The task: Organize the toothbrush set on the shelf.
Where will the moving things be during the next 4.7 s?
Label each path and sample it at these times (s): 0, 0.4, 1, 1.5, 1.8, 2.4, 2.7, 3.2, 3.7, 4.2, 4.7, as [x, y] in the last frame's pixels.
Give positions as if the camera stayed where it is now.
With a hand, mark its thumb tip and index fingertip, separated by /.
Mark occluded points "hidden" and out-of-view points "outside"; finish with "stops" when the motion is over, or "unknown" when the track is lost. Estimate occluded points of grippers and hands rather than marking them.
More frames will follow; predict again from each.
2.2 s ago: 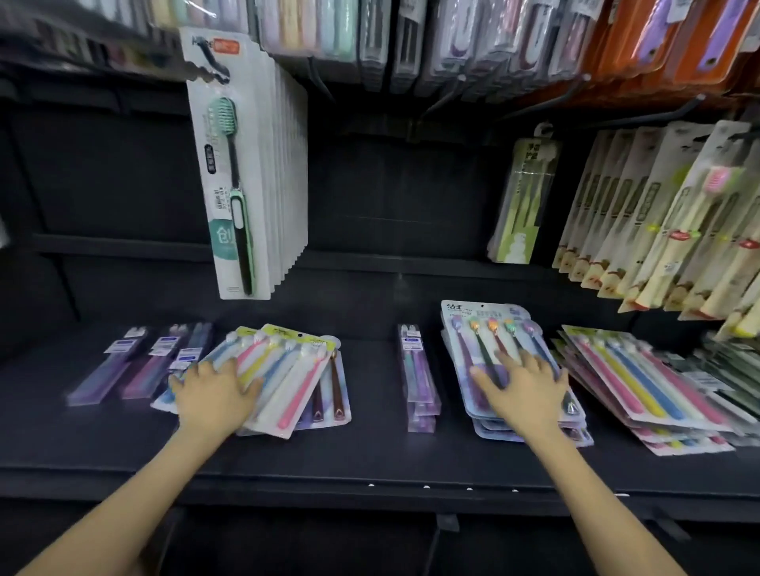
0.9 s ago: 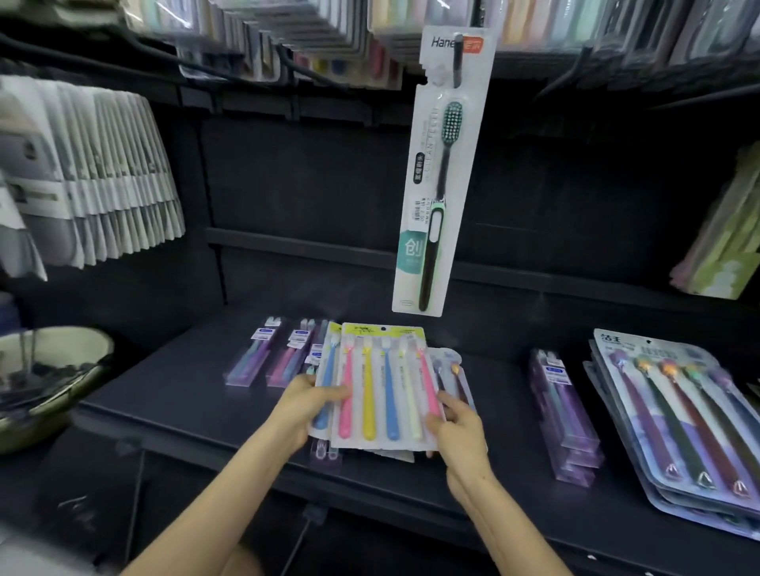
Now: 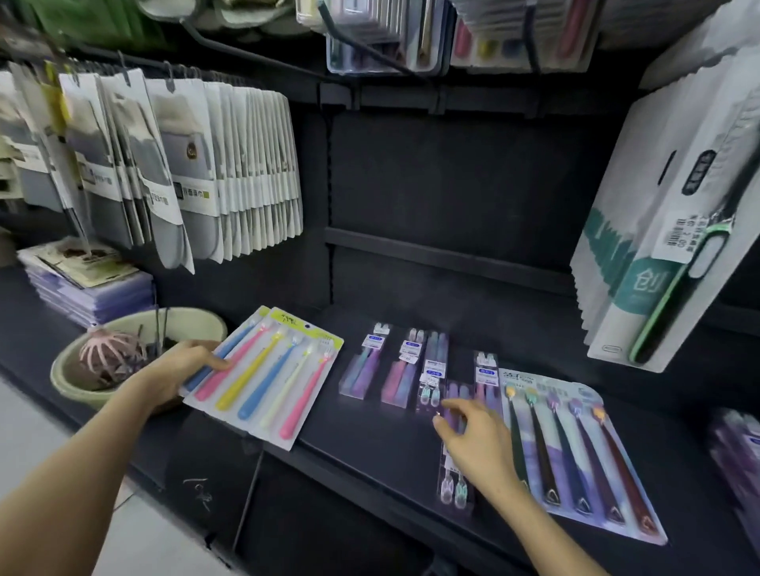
yellow-topped multicolor toothbrush packs: [266, 374] [317, 372] [325, 368] [325, 368] [325, 368] [325, 368] [325, 368] [325, 368] [335, 367] [327, 373] [332, 376]
lavender five-toothbrush pack: [572, 454] [572, 454] [562, 459] [626, 465] outside outside outside outside stops
left hand: [228, 371]/[235, 359] [279, 368]/[283, 366] [491, 451]/[461, 408] [590, 464]/[544, 415] [753, 507]/[727, 453] outside outside [755, 515]/[729, 469] [324, 385]/[289, 368] [329, 396]/[280, 389] [320, 389]/[289, 404]
right hand: [435, 413]/[439, 398] [473, 431]/[483, 416] [576, 477]/[633, 458] [682, 508]/[734, 468] outside outside outside outside [466, 488]/[449, 423] [449, 472]/[443, 430] [348, 410]/[369, 388]

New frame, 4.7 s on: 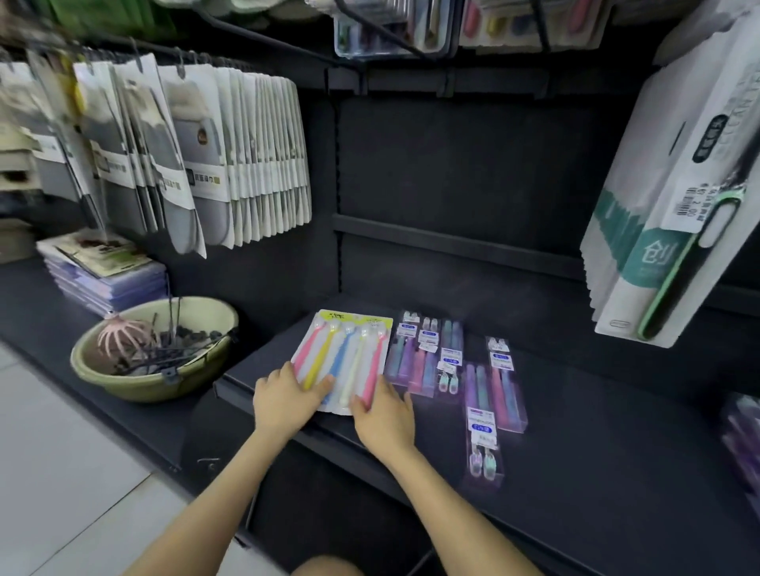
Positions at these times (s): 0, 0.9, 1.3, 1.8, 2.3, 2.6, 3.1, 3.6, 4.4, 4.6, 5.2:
yellow-topped multicolor toothbrush packs: [341, 360] [384, 446] outside outside outside outside outside outside stops
purple twin toothbrush box: [401, 349] [401, 349] [401, 349] [401, 349] [401, 349] [401, 349] [401, 349] [401, 349] [401, 349] [405, 344] [446, 374]
purple twin toothbrush box: [424, 356] [424, 356] [424, 356] [424, 356] [424, 356] [424, 356] [424, 356] [424, 356] [424, 356] [425, 356] [465, 385]
purple twin toothbrush box: [506, 384] [506, 384] [506, 384] [506, 384] [506, 384] [506, 384] [506, 384] [506, 384] [506, 384] [508, 378] [606, 464]
left hand: [328, 371]/[298, 386] [365, 489]/[336, 464] outside outside outside outside outside outside [418, 367]/[385, 343] [422, 365]/[389, 346] [451, 397]/[425, 374]
right hand: [356, 392]/[377, 372] [427, 473]/[422, 441] outside unknown

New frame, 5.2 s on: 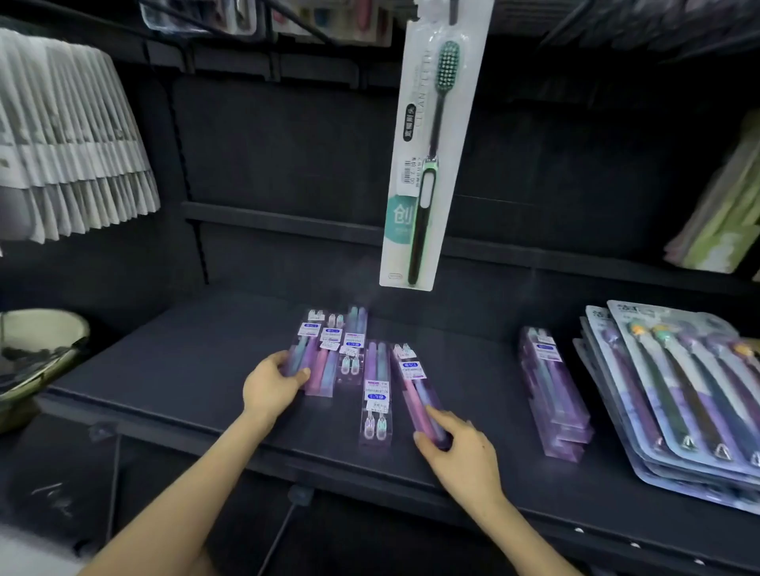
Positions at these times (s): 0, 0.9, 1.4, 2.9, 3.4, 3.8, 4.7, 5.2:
purple twin toothbrush box: [303, 347] [343, 358] [343, 358] [343, 358] [343, 358] [308, 356] [355, 377] [355, 377]
purple twin toothbrush box: [325, 355] [359, 367] [359, 367] [359, 367] [359, 367] [333, 364] [336, 364] [359, 374]
purple twin toothbrush box: [353, 342] [353, 342] [353, 342] [353, 342] [353, 342] [400, 366] [456, 379] [503, 367]
purple twin toothbrush box: [376, 393] [376, 393] [430, 399] [504, 376] [507, 373] [507, 373] [507, 373] hidden
purple twin toothbrush box: [418, 394] [513, 389] [528, 403] [528, 403] [528, 403] [528, 403] hidden hidden
left hand: [308, 367]/[286, 350] [436, 410]/[421, 384] [396, 418]/[409, 385] [371, 399]/[350, 386] [364, 383]/[329, 353] [365, 389]/[344, 382] [365, 400]/[373, 365] [365, 398]/[353, 366]
right hand: [412, 431]/[423, 402] [465, 460]/[493, 451] [402, 407]/[433, 383] [509, 373]/[508, 370] [395, 361]/[408, 345] [400, 384]/[389, 369] [466, 412]/[469, 389] [475, 381]/[498, 373]

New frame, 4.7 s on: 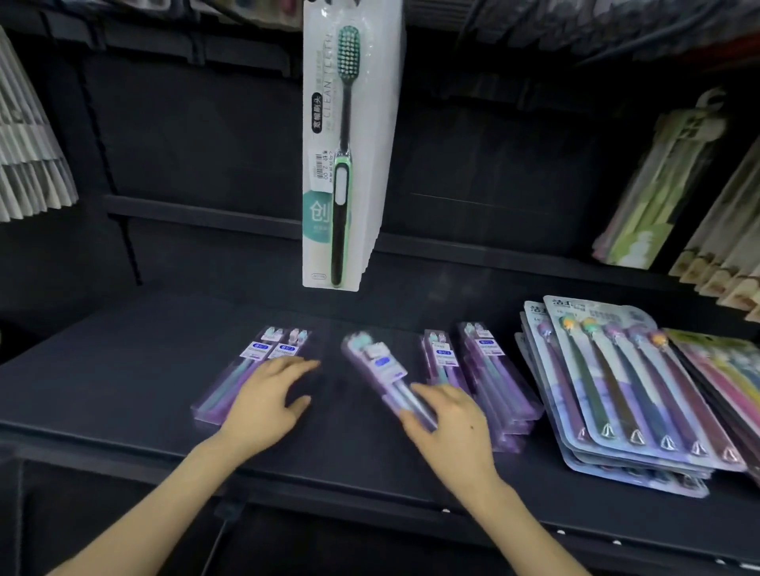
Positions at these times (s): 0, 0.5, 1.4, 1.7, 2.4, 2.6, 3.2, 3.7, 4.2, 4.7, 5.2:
purple twin toothbrush box: [237, 376] [237, 376] [237, 376] [237, 376] [264, 395] [262, 391] [471, 418] [535, 358] [514, 354] [497, 381] [482, 378]
purple twin toothbrush box: [273, 368] [297, 378] [310, 453] [382, 391] [454, 359] [448, 358] [468, 362] [459, 364] [469, 359] [464, 361] [448, 364]
purple twin toothbrush box: [389, 380] [440, 365] [467, 391] [467, 391] [467, 391] [467, 391] [467, 391] [467, 391] [467, 391] [480, 401] [458, 404]
purple twin toothbrush box: [499, 372] [499, 372] [499, 372] [499, 372] [499, 372] [499, 372] [499, 372] [499, 372] [499, 372] [515, 370] [497, 376]
left hand: [304, 404]/[314, 367] [302, 403]/[294, 369] [320, 451]/[327, 423] [376, 402]/[379, 382] [321, 373]/[310, 347] [295, 380]/[282, 353] [454, 357]/[415, 348] [455, 342]/[431, 338] [467, 361]/[473, 347] [461, 358]/[469, 350] [448, 352]/[458, 348]
right hand: [404, 412]/[408, 388] [417, 379]/[439, 371] [370, 455]/[374, 417] [438, 392]/[444, 362] [447, 388]/[468, 389] [433, 408]/[471, 390] [440, 421]/[453, 370] [535, 357]/[516, 336] [518, 366]/[518, 370] [502, 378]/[501, 373] [470, 374]/[471, 363]

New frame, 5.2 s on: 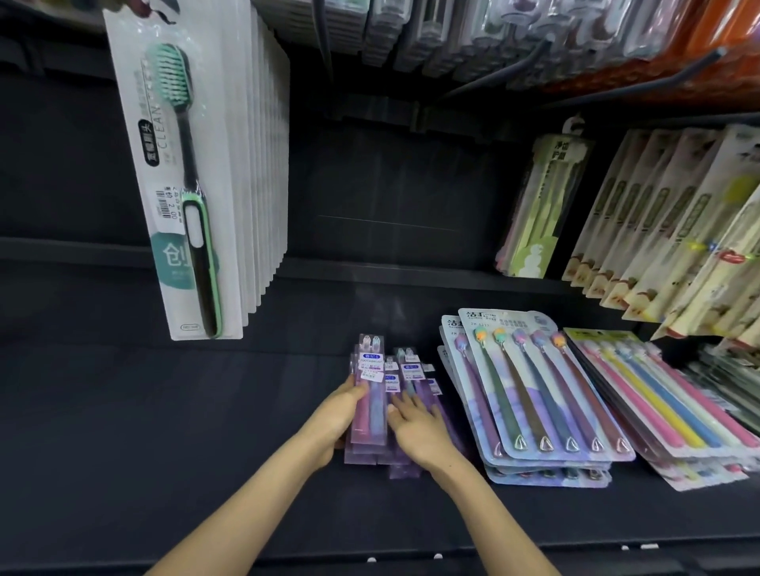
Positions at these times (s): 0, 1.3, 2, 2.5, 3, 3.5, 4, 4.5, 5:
purple twin toothbrush box: [395, 410] [177, 429] [110, 430] [108, 418] stops
purple twin toothbrush box: [369, 392] [129, 403] [81, 416] [73, 412] [77, 407] [65, 415] [51, 468] hidden hidden
purple twin toothbrush box: [366, 449] [78, 470] hidden hidden hidden hidden hidden hidden hidden
purple twin toothbrush box: hidden hidden [153, 422] [153, 385] [146, 423] stops
purple twin toothbrush box: [418, 398] [227, 420] [222, 404] [216, 411] [214, 419] [109, 400] [64, 398] [65, 398] [37, 391]
left hand: [367, 380]/[378, 373] [132, 396]/[154, 378] [102, 416]/[94, 397] [69, 418]/[91, 403] [108, 426]/[105, 390] [57, 374]/[83, 385] [80, 414]/[98, 383] [70, 410]/[74, 376] [101, 420]/[78, 376]
right hand: [392, 399]/[395, 385] [211, 431]/[234, 400] [139, 419]/[193, 383] [92, 397]/[134, 399] [188, 427]/[226, 425] [110, 403]/[128, 418] [171, 421]/[192, 433] [173, 384]/[177, 396] [166, 405]/[173, 411]

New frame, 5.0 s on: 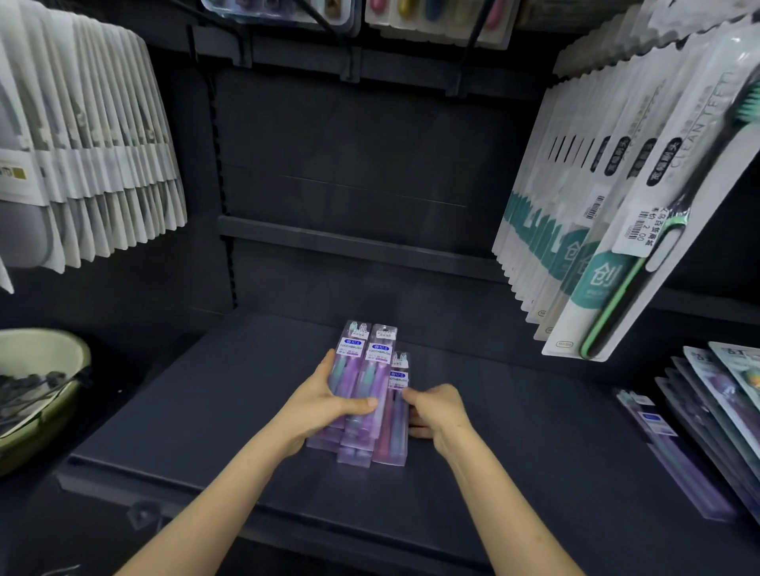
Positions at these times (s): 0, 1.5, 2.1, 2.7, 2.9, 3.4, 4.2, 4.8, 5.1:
purple twin toothbrush box: [394, 410] [357, 358] [357, 368] [351, 368] [349, 370] [364, 405] stops
purple twin toothbrush box: [344, 371] [309, 349] [306, 354] [300, 352] stops
purple twin toothbrush box: [672, 451] [672, 451] [672, 451] [672, 451] [672, 451] [672, 451] [628, 440] [396, 361] [357, 372]
left hand: [377, 404]/[357, 359] [294, 355]/[302, 346] [304, 365]/[314, 354] [307, 412]/[287, 348] [298, 415]/[284, 351] [339, 417]/[328, 366] [405, 437]/[382, 421] [318, 395]/[284, 342] [311, 369]/[281, 344]
right hand: [400, 394]/[405, 401] [317, 394]/[355, 343] [312, 398]/[345, 350] [317, 398]/[343, 351] [315, 412]/[343, 354] [479, 416]/[499, 398] [629, 475]/[637, 454] [407, 388]/[408, 376] [361, 385]/[362, 371]

